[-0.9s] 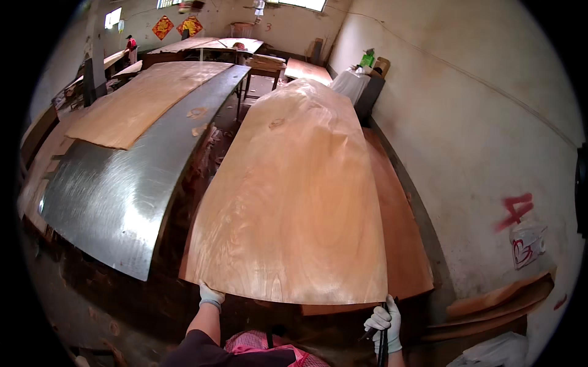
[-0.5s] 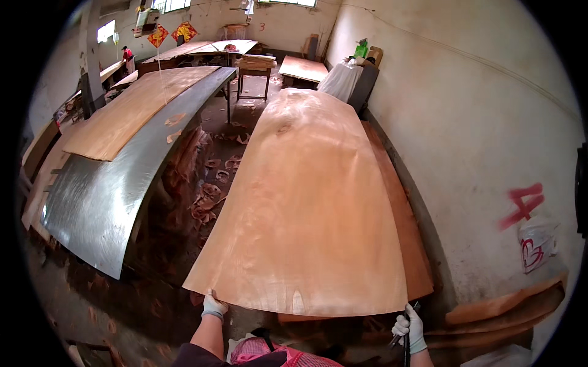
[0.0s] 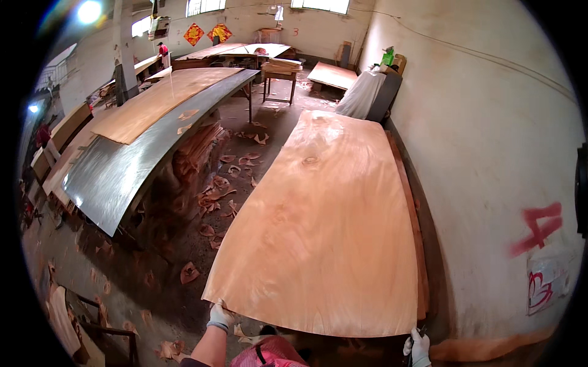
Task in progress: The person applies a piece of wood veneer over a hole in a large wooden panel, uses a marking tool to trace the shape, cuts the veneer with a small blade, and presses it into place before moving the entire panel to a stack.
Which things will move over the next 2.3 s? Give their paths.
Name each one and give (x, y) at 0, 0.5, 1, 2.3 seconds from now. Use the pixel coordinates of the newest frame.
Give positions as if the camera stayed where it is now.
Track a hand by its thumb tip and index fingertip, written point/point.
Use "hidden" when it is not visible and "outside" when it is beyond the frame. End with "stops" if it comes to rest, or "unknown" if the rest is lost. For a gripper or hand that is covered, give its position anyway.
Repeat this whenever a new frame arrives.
large wood veneer panel: (326, 220) (336, 223) (331, 240) (326, 264)
black-handled cutting tool: (411, 350) (409, 324) (399, 330) (393, 333)
left hand: (219, 297)/(224, 295) (250, 294)/(255, 292) (266, 306)/(269, 306) (276, 322)/(277, 323)
right hand: (413, 327)/(412, 333) (408, 302)/(407, 306) (401, 307)/(399, 310) (395, 318)/(393, 323)

